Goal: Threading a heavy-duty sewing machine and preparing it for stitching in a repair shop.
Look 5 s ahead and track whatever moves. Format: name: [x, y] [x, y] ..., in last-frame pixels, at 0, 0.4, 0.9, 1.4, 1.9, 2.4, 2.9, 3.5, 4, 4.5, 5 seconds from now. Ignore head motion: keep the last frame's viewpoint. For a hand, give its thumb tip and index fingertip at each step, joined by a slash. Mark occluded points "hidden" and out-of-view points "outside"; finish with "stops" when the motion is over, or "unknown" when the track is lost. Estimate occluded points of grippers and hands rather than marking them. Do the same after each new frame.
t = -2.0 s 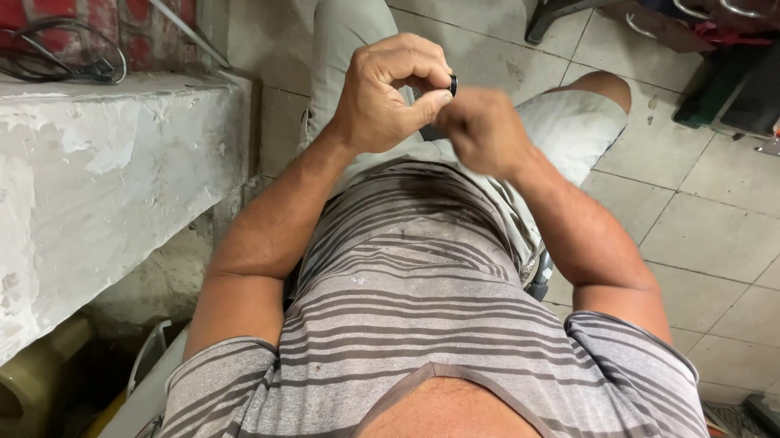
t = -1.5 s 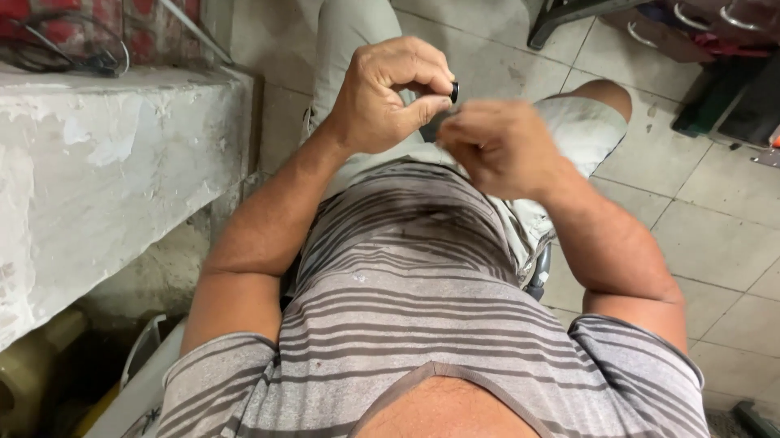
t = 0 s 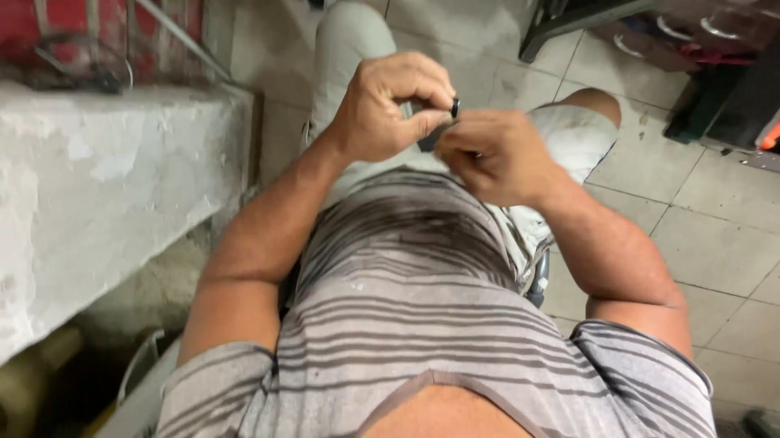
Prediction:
small metal bobbin with black thread: [455, 108] [448, 117] [452, 110] [464, 109] [459, 116] [447, 110] [453, 108] [459, 117] [434, 61] [466, 108] [460, 109]
left hand: [450, 109]/[447, 109] [448, 120]/[445, 118] [448, 114]/[445, 112] [462, 114]/[457, 111] [462, 117]/[451, 120] [440, 108]/[437, 116] [445, 110]/[444, 114] [452, 123]/[451, 120] [429, 68]/[426, 62] [460, 114]/[456, 112] [456, 119]/[452, 112]
right hand: [441, 145]/[442, 159] [473, 107]/[457, 131] [444, 147]/[443, 161] [451, 138]/[450, 154] [472, 76]/[471, 90] [454, 144]/[450, 154] [439, 149]/[443, 165] [455, 95]/[467, 114] [427, 178]/[422, 190] [479, 64]/[469, 72] [507, 39]/[502, 74]

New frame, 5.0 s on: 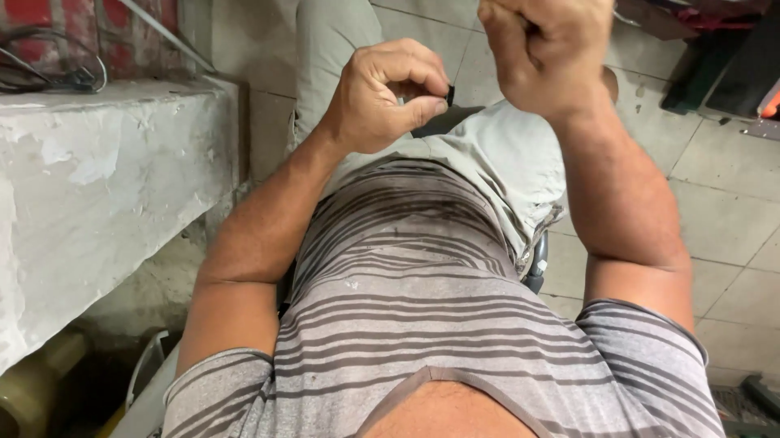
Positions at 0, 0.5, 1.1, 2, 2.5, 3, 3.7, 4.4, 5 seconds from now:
small metal bobbin with black thread: [450, 95] [448, 93] [441, 99] [434, 122] [437, 142] [418, 147] [420, 144] [397, 133] [400, 138]
left hand: [446, 105]/[442, 99] [444, 96]/[441, 92] [434, 101]/[434, 97] [431, 128]/[446, 123] [429, 143]/[442, 143] [415, 152]/[425, 145] [415, 148]/[429, 146] [396, 141]/[408, 134] [401, 145]/[412, 135]
right hand: [495, 20]/[491, 57] [478, 73]/[461, 84] [466, 100]/[450, 114] outside outside [478, 38]/[480, 43] outside [465, 86]/[465, 86] outside

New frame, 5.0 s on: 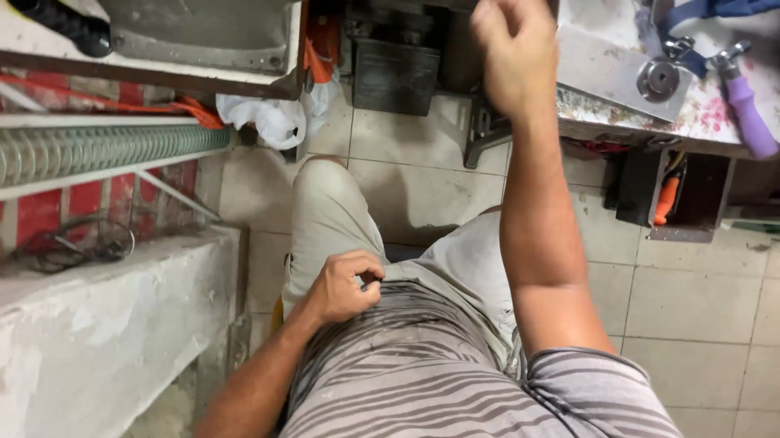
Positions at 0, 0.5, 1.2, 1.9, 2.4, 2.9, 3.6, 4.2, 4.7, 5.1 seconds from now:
small metal bobbin with black thread: [377, 279] [376, 283] [382, 284] [401, 231] [363, 221] [321, 210] [429, 249] [429, 251] [434, 256] [426, 251]
left hand: [378, 284]/[386, 276] [372, 286]/[383, 281] [375, 288]/[388, 285] [384, 217]/[392, 219] unknown
right hand: [466, 30]/[475, 34] [495, 115]/[500, 109] [558, 11]/[543, 23] [421, 257]/[389, 197] unknown

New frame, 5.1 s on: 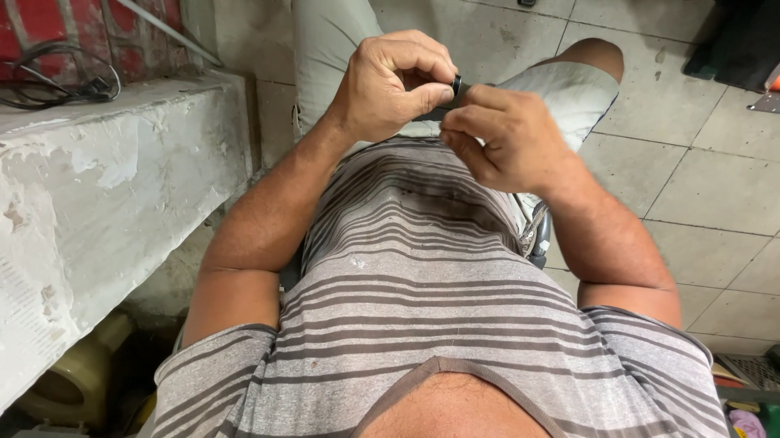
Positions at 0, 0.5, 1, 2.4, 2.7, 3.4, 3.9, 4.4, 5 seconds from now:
small metal bobbin with black thread: [456, 85] [454, 88] [455, 98] [451, 92] [455, 91] [458, 85] [453, 91] [450, 89] [425, 40]
left hand: [453, 92]/[451, 84] [451, 92]/[449, 89] [450, 97]/[449, 94] [443, 94]/[445, 92] [444, 97]/[446, 98] [450, 91]/[449, 86] [444, 91]/[443, 91] [441, 93]/[440, 94] [425, 43]/[420, 35]
right hand: [445, 123]/[448, 129] [445, 125]/[447, 136] [482, 75]/[465, 90] [461, 99]/[453, 113] [468, 104]/[458, 116] [457, 86]/[457, 103] [473, 77]/[470, 97] [467, 101]/[453, 111] [430, 80]/[432, 87]

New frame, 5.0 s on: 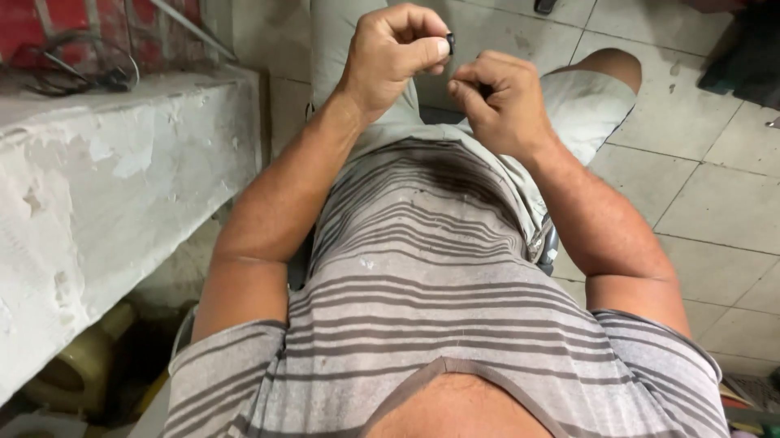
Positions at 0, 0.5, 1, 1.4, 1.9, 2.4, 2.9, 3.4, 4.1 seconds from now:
small metal bobbin with black thread: [450, 44] [444, 25] [474, 63] [476, 72] [469, 84] [453, 92] [403, 117] [411, 123] [410, 128]
left hand: [449, 47]/[445, 38] [444, 24]/[441, 20] [469, 65]/[468, 60] [469, 76]/[468, 72] [459, 87]/[459, 88] [445, 92]/[458, 74] [397, 118]/[405, 110] [406, 123]/[414, 117] [405, 129]/[413, 123]
right hand: [451, 83]/[453, 90] [447, 84]/[448, 89] [478, 43]/[480, 55] [487, 48]/[482, 59] [502, 74]/[485, 90] [466, 87]/[476, 48] outside outside outside

